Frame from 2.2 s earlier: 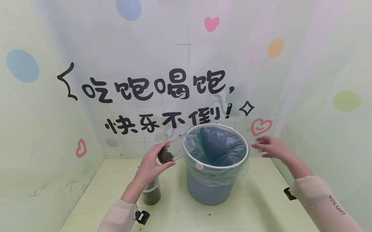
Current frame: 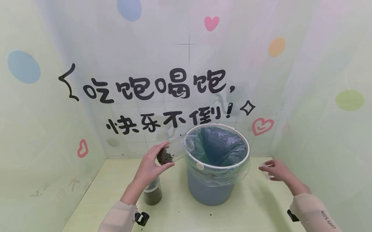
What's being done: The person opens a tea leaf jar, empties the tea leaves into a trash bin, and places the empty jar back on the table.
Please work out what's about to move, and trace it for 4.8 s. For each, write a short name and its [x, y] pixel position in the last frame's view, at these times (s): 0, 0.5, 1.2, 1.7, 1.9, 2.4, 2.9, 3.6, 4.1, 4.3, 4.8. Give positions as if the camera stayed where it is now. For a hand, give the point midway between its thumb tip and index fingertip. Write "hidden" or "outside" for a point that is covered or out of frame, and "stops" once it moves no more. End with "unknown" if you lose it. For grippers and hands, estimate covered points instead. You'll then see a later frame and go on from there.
clear round jar lid: [266, 171] [261, 176] [253, 181] [252, 187] [252, 188] [251, 189] stops
right hand: [257, 165] [252, 173] [247, 180] [246, 187] [245, 188] [244, 190] [249, 181] [254, 164] [252, 148] [250, 142] [240, 136]

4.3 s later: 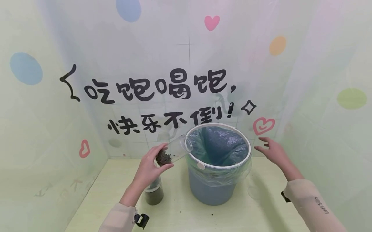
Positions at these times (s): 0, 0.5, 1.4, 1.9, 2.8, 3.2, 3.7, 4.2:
clear plastic tea jar: [174, 150] [173, 150] [174, 147] [178, 132] [190, 105] [195, 109] [196, 111] [194, 112]
left hand: [165, 154] [165, 154] [166, 152] [168, 138] [177, 104] [178, 107] [181, 107] [182, 107]
right hand: [251, 142] [241, 136] [237, 146] stops

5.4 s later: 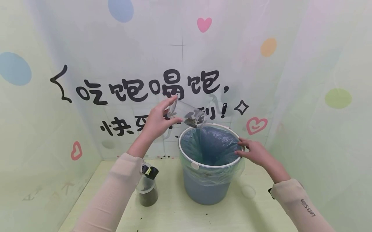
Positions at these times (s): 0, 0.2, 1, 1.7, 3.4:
clear plastic tea jar: [187, 113] [187, 114] [188, 116] [188, 116] [193, 130]
left hand: [175, 108] [176, 109] [178, 111] [178, 112] [186, 123]

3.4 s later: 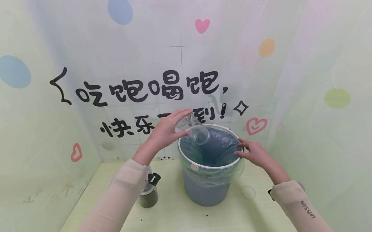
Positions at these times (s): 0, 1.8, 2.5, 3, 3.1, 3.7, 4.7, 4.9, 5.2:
clear plastic tea jar: [192, 128] [192, 132] [191, 131] [190, 129] [190, 128] [185, 124] [168, 121] [163, 121] [155, 122]
left hand: [185, 122] [184, 127] [181, 127] [178, 127] [177, 127] [171, 126] [156, 124] [152, 125] [146, 127]

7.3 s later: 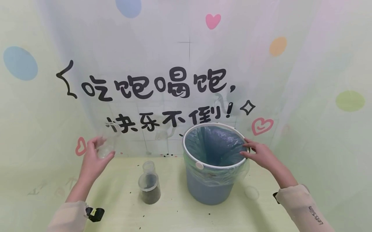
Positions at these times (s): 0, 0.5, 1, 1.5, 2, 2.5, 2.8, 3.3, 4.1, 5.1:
clear plastic tea jar: [107, 141] [102, 149] [99, 155] [99, 162] [101, 170] [104, 178] [106, 182] [108, 189] stops
left hand: [102, 143] [99, 153] [97, 161] [96, 167] [98, 174] [100, 181] [103, 186] [105, 193] [100, 186] [102, 176]

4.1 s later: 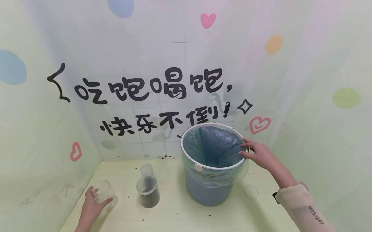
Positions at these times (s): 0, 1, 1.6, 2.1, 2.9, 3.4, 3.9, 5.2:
left hand: [97, 191] [99, 180] [105, 176] [113, 176] [126, 181] [133, 187] [135, 192] [140, 195]

